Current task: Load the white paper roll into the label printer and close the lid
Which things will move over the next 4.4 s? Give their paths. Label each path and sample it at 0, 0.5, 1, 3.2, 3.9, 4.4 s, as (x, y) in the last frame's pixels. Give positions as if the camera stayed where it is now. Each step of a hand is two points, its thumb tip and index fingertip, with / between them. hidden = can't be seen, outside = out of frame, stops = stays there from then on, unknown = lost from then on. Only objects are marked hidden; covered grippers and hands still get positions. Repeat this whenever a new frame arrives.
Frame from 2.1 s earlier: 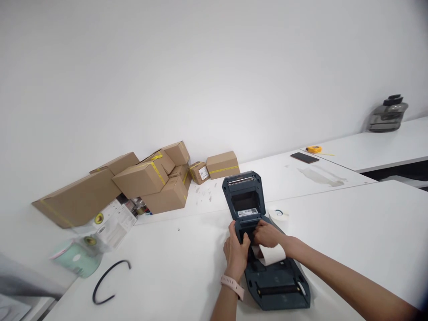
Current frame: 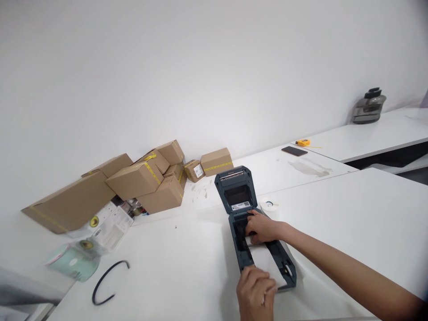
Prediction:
dark teal label printer with hinged lid: (253, 232) (252, 230) (256, 239) (259, 248) (259, 245) (256, 238)
right hand: (253, 242)/(248, 240) (241, 163)/(234, 161) (276, 243)/(265, 239) (279, 276)/(269, 256) (289, 266)/(281, 238) (251, 188)/(250, 172)

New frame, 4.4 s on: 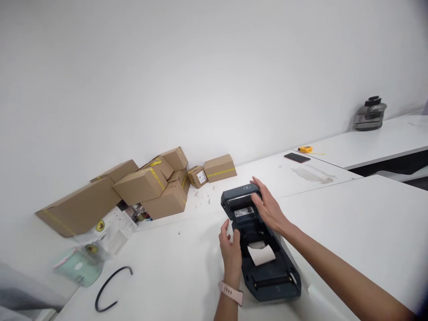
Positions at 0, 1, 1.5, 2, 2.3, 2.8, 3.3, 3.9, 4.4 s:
small white paper roll with black core: (257, 248) (257, 248) (258, 246) (299, 228) (310, 233) (308, 236) stops
large wide white label roll: (272, 215) (272, 215) (272, 215) (272, 215) (272, 215) (272, 215) (275, 207) (255, 235) (253, 241)
left hand: (236, 228)/(229, 222) (243, 233)/(234, 223) (242, 234)/(235, 223) (241, 232)/(233, 223) (242, 231)/(234, 223) (238, 233)/(230, 222) (238, 234)/(232, 221) (236, 233)/(235, 227) (236, 234)/(236, 227)
right hand: (253, 193)/(252, 178) (247, 215)/(247, 221) (264, 250)/(255, 248) (300, 234)/(294, 227) (308, 235)/(305, 232) (290, 219)/(281, 203) (276, 209)/(266, 198) (260, 251)/(244, 234) (257, 258)/(240, 231)

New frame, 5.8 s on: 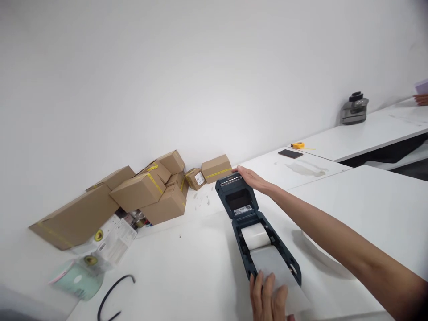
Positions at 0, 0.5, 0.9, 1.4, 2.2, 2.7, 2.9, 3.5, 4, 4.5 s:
dark teal label printer with hinged lid: (254, 235) (261, 246) (263, 249) (262, 248) (260, 248) (260, 248) (260, 248) (261, 248) (255, 235) (253, 235)
left hand: (282, 309)/(287, 294) (277, 304)/(288, 305) (278, 309)/(278, 301) (255, 262)/(240, 254) unknown
right hand: (237, 163)/(231, 170) (280, 244)/(269, 243) (282, 252)/(284, 235) (284, 256)/(281, 240) (276, 268)/(262, 251) (278, 265)/(262, 251) (276, 266)/(263, 252) (283, 265)/(271, 245) (270, 232)/(256, 213) (228, 164)/(230, 174)

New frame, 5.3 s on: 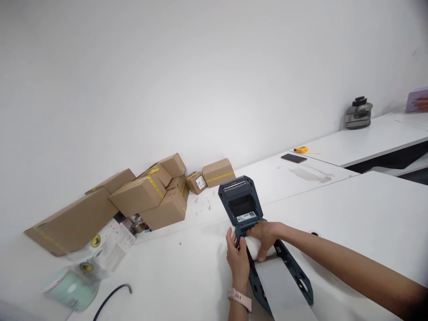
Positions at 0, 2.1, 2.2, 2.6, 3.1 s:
small white paper roll with black core: (314, 235) (287, 232) (270, 241) (262, 252) (261, 247)

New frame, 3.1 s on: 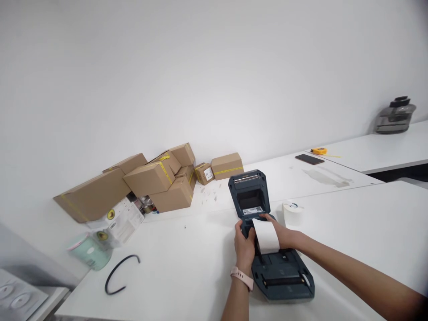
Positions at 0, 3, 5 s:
dark teal label printer with hinged lid: (266, 237) (274, 254) (272, 249)
left hand: (252, 228)/(244, 220) (290, 317)/(285, 303) (253, 294)/outside
right hand: (263, 244)/(259, 241) (295, 258)/(297, 244) (284, 272)/(273, 258)

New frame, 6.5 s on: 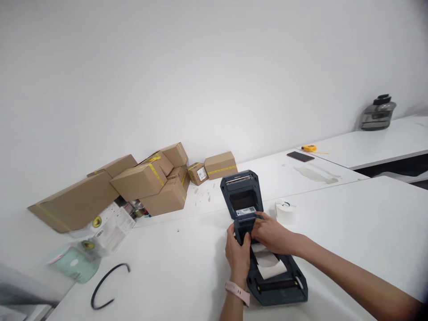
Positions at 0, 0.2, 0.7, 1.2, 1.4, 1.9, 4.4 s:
dark teal label printer with hinged lid: (261, 240) (260, 242) (258, 241) (258, 240) (258, 239) (261, 242) (265, 251)
small white paper roll with black core: (259, 250) (262, 253) (303, 238) (316, 234) stops
large wide white label roll: (286, 211) (286, 211) (286, 211) (286, 211) (286, 211) (287, 206) (260, 244)
left hand: (245, 234)/(236, 225) (245, 235)/(236, 225) (245, 234)/(237, 224) (244, 233)/(236, 226) (242, 233)/(236, 225) (243, 233)/(244, 230) (282, 309)/outside
right hand: (257, 238)/(256, 244) (262, 252)/(259, 250) (301, 243)/(291, 233) (315, 237)/(313, 227) (308, 221)/(306, 208) (287, 208)/(280, 195) (277, 221)/(261, 218)

